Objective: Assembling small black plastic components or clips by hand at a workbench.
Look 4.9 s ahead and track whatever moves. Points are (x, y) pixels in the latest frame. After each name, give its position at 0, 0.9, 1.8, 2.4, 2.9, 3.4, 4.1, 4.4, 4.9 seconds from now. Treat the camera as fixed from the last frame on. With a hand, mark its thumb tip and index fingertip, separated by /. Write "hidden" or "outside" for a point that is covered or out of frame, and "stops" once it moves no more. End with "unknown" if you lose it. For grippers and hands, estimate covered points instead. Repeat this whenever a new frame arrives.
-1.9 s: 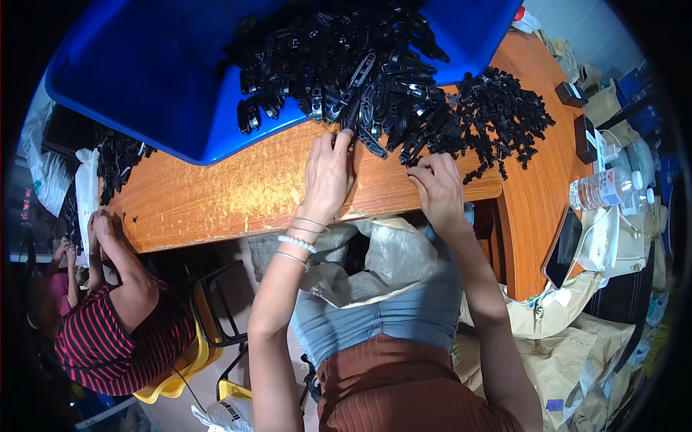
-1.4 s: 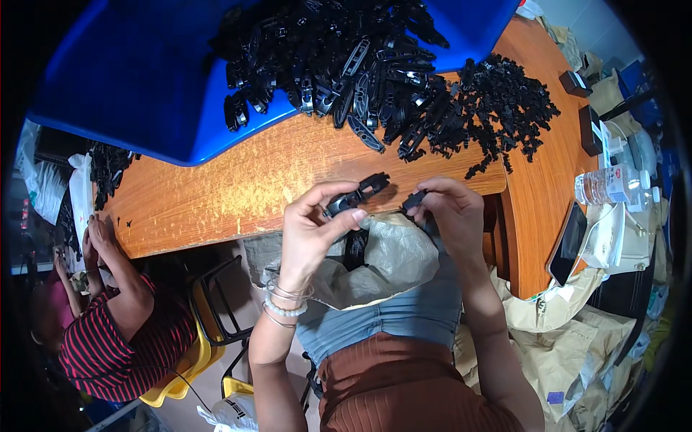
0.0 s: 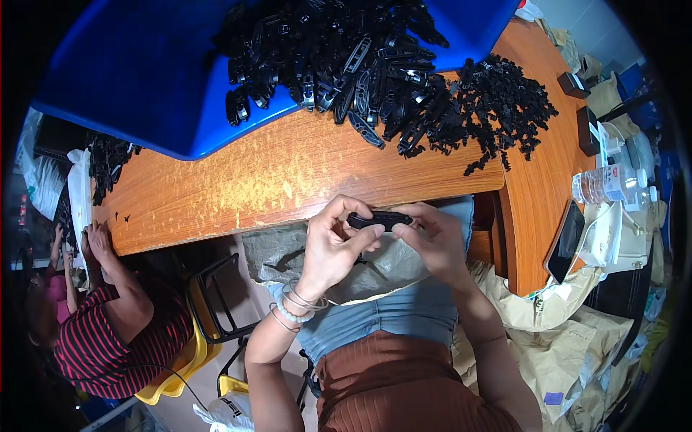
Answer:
black hair clip: (365, 130) (350, 151) (381, 210) hidden hidden hidden hidden hidden hidden
black hair clip: hidden hidden (360, 145) (350, 149) (380, 209) (398, 217) hidden hidden hidden
black hair clip: (412, 135) (412, 135) (412, 135) (412, 135) (412, 135) (412, 135) (377, 159) (379, 183) (387, 206)
small black toothed insert: (413, 152) (421, 167) hidden hidden hidden hidden hidden hidden hidden
small black toothed insert: hidden hidden hidden (432, 158) (391, 207) hidden hidden hidden hidden
small black toothed insert: hidden hidden hidden hidden hidden hidden (424, 159) (398, 181) (389, 196)
left hand: (377, 227)/(368, 214) (350, 168)/(347, 154) (376, 222)/(380, 208) (355, 158)/(338, 157) (389, 218)/(388, 201) (386, 216)/(388, 211) (382, 170)/(376, 155) (377, 191)/(374, 174) (379, 216)/(375, 197)
right hand: (398, 232)/(392, 214) (428, 175)/(427, 166) (397, 222)/(391, 202) (445, 162)/(444, 154) (407, 211)/(399, 205) (407, 231)/(401, 214) (435, 167)/(435, 162) (413, 186)/(412, 178) (401, 212)/(399, 194)

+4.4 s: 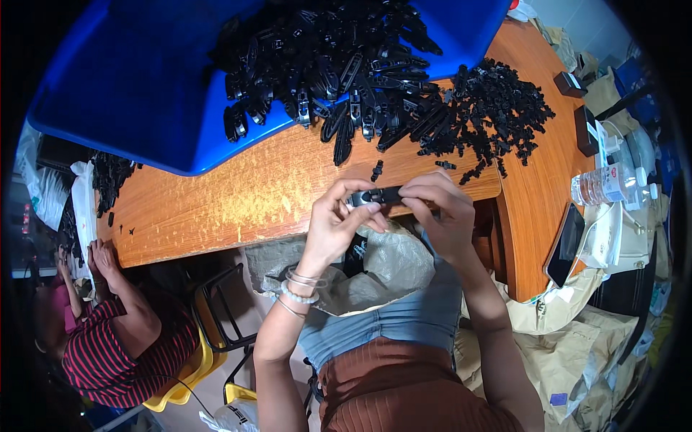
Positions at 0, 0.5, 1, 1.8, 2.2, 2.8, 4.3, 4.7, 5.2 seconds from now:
black hair clip: (375, 197) (383, 219) (367, 227) (364, 239) (366, 236) (365, 258) hidden hidden hidden
black hair clip: (344, 143) (344, 143) (344, 143) (344, 143) (344, 143) (344, 143) (364, 234) (369, 240) (367, 228)
small black toothed insert: (394, 193) (385, 209) (377, 224) (377, 230) (376, 233) hidden hidden hidden hidden
small black toothed insert: (377, 171) (377, 171) (377, 171) (377, 171) (377, 171) (377, 171) (381, 216) (369, 236) hidden
left hand: (374, 204)/(371, 186) (377, 228)/(372, 209) (373, 232)/(365, 217) (376, 248)/(372, 230) (376, 246)/(372, 228) (349, 231)/(360, 239) (360, 234)/(364, 215) (370, 247)/(356, 219) (370, 235)/(357, 222)
right hand: (409, 198)/(408, 190) (397, 223)/(395, 206) (398, 224)/(397, 218) (398, 235)/(396, 231) (394, 235)/(396, 230) (388, 258)/(374, 244) (394, 226)/(391, 219) (395, 232)/(389, 226) (394, 232)/(391, 218)

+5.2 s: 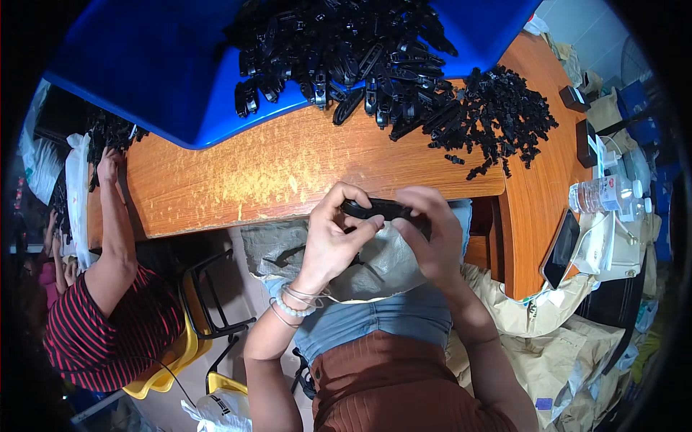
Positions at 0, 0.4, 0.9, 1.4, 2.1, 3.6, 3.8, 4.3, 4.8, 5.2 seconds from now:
black hair clip: hidden (405, 122) (400, 125) (367, 157) (381, 199) hidden hidden hidden hidden hidden
black hair clip: hidden hidden hidden hidden hidden (369, 173) (378, 195) (388, 209) (373, 224) hidden
small black toothed insert: (454, 159) (454, 159) (453, 157) (409, 175) (396, 197) hidden hidden hidden hidden hidden
small black toothed insert: hidden hidden hidden hidden hidden (430, 159) (387, 194) hidden hidden hidden
left hand: (378, 220)/(366, 205) (380, 224)/(373, 212) (401, 137)/(384, 129) (357, 169)/(351, 151) (380, 211)/(380, 194) (369, 185)/(364, 169) (379, 205)/(376, 187) (382, 218)/(382, 201) (373, 232)/(376, 221) (400, 163)/(402, 157)
right hand: (403, 218)/(402, 203) (396, 229)/(397, 208) (456, 161)/(457, 157) (417, 180)/(413, 167) (403, 208)/(403, 199) (443, 163)/(442, 156) (408, 195)/(406, 190) (406, 206)/(410, 202) (388, 233)/(384, 216) (422, 175)/(421, 168)

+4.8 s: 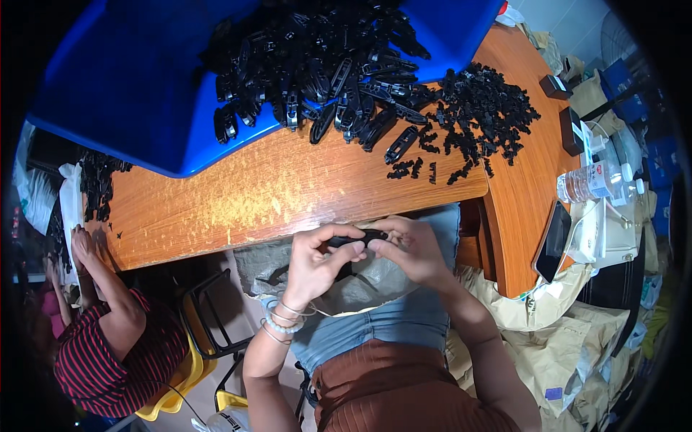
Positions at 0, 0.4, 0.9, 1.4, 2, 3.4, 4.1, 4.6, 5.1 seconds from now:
black hair clip: (401, 145) (401, 145) (378, 146) (370, 213) (372, 216) hidden hidden hidden hidden
black hair clip: (377, 129) (377, 129) (377, 129) (377, 129) (377, 129) (371, 151) (372, 221) hidden hidden
black hair clip: hidden hidden hidden hidden hidden hidden (376, 140) (380, 137) (363, 174)
small black toothed insert: (398, 174) (394, 173) (414, 173) (380, 210) hidden hidden hidden hidden hidden
left hand: (356, 247)/(359, 236) (378, 176)/(379, 170) (375, 146)/(373, 132) (378, 224)/(373, 206) (370, 227)/(367, 209) (358, 173)/(350, 162) (369, 230)/(369, 218) (374, 161)/(372, 152) (363, 184)/(352, 169)
right hand: (372, 246)/(367, 229) (403, 185)/(400, 179) (421, 167)/(418, 150) (396, 208)/(392, 199) (390, 218)/(388, 202) (422, 182)/(418, 171) (382, 232)/(376, 217) (416, 180)/(423, 180) (422, 170)/(425, 161)

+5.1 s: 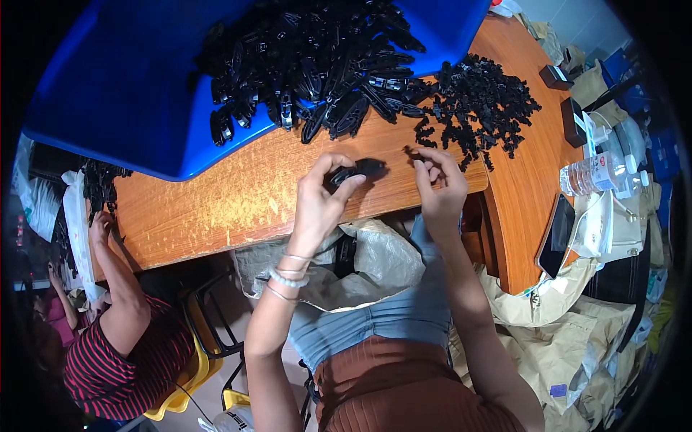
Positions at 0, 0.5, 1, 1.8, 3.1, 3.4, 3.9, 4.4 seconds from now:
black hair clip: (357, 172) (367, 215) (369, 219) (349, 268) hidden hidden hidden hidden
black hair clip: hidden hidden hidden hidden (364, 193) (363, 207) (358, 231) hidden
small black toothed insert: (423, 166) (423, 166) (423, 166) (423, 166) (381, 189) (367, 210) hidden hidden
left hand: (358, 182)/(347, 167) (369, 219)/(354, 190) (369, 226)/(360, 210) (346, 169)/(344, 163) (364, 205)/(352, 191) (360, 221)/(347, 192) (358, 240)/(356, 224) (338, 212)/(337, 199)
right hand: (418, 165)/(421, 156) (381, 204)/(378, 197) (392, 212)/(390, 206) (377, 258)/(364, 243) (399, 197)/(397, 184) (383, 209)/(377, 199) (375, 235)/(368, 215) (394, 217)/(387, 216)

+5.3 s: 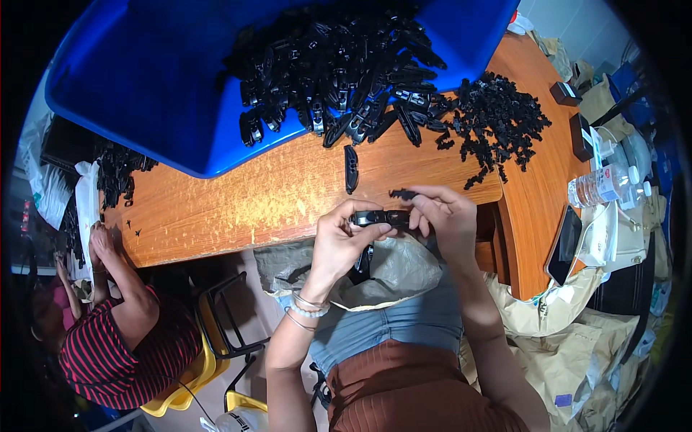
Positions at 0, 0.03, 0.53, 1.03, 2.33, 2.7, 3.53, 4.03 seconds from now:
black hair clip: (351, 168) (351, 168) (351, 168) (352, 170) (363, 222) (375, 228) (385, 239) hidden
small black toothed insert: hidden hidden (443, 146) (443, 139) (375, 219) (384, 207) hidden hidden
left hand: (382, 226)/(378, 207) (382, 227)/(380, 210) (378, 234)/(377, 221) (358, 176)/(346, 161) (373, 231)/(374, 210) (377, 229)/(375, 209) (377, 249)/(380, 233) (383, 135)/(382, 124)
right hand: (415, 199)/(410, 188) (413, 203)/(409, 192) (394, 231)/(393, 214) (436, 166)/(435, 160) (399, 214)/(392, 208) (402, 214)/(396, 203) (394, 247)/(387, 231) (449, 142)/(448, 133)

